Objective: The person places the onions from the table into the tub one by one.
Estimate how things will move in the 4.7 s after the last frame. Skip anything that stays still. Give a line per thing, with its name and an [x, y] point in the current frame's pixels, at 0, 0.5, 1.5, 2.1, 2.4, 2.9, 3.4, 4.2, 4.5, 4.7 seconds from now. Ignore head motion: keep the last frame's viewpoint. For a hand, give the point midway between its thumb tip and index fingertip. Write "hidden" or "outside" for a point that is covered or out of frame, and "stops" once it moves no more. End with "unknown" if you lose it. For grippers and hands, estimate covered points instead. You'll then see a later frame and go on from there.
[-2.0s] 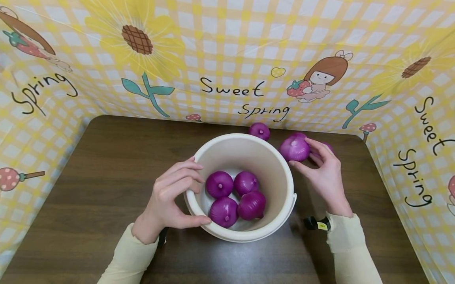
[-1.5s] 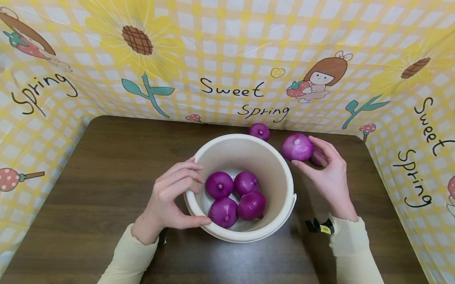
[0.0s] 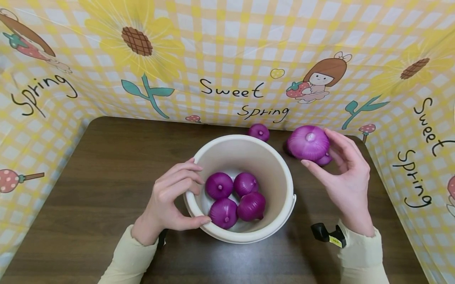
purple onion: [309, 144] [311, 143] [310, 145] [301, 146] [293, 150] [284, 154] [274, 158] [263, 163] [261, 165] [259, 166]
right hand: [307, 147] [309, 147] [307, 148] [299, 152] [291, 155] [282, 158] [274, 162] [262, 168] [259, 169] [257, 170]

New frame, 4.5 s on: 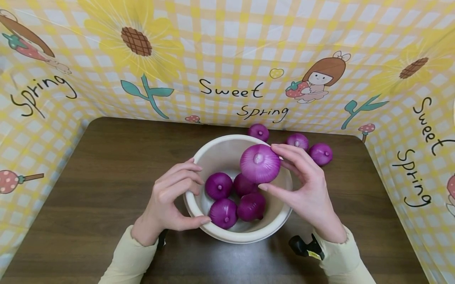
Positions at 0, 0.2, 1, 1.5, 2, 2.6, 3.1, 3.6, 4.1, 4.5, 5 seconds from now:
purple onion: [260, 164] [258, 165] [230, 170] stops
right hand: [259, 168] [257, 169] [258, 169] [264, 166] [270, 161] [279, 156] [292, 152] [303, 147] [313, 144] [322, 142] [330, 139]

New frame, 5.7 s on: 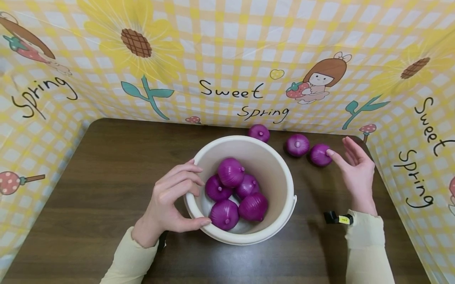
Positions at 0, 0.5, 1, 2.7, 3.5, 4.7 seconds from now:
right hand: [328, 144] [325, 148] [320, 151] [318, 152] [320, 152] [321, 148]

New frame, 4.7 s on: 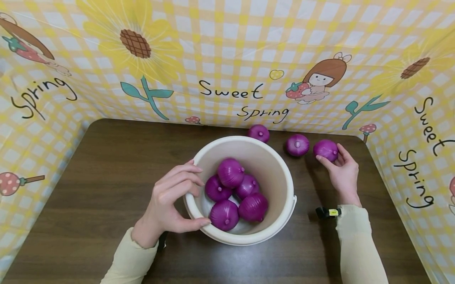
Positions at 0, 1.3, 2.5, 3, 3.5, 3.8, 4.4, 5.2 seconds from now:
purple onion: [326, 151] [324, 146] [324, 140] [325, 139] [324, 137] stops
right hand: [320, 148] [318, 144] stops

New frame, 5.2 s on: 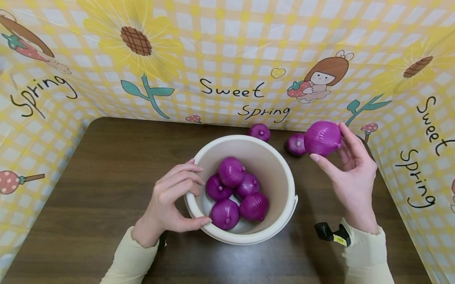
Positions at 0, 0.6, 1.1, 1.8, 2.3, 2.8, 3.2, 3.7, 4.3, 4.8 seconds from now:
purple onion: [323, 138] [320, 140] [315, 143] [303, 146] [296, 150] [287, 155] [278, 160] [273, 165] [262, 169] [256, 173]
right hand: [319, 141] [316, 142] [310, 145] [299, 148] [291, 151] [282, 156] [275, 163] [268, 167] [260, 172] [254, 176]

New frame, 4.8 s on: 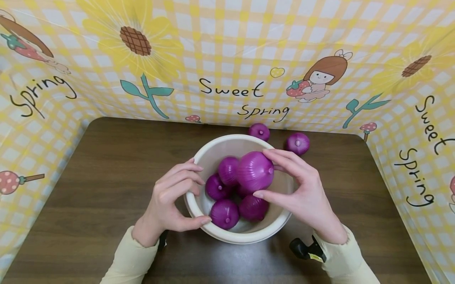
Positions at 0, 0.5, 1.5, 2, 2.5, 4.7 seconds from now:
purple onion: [255, 172] [249, 175] [214, 196] stops
right hand: [253, 175] [248, 177] [261, 166] [270, 161] [281, 154] [303, 138]

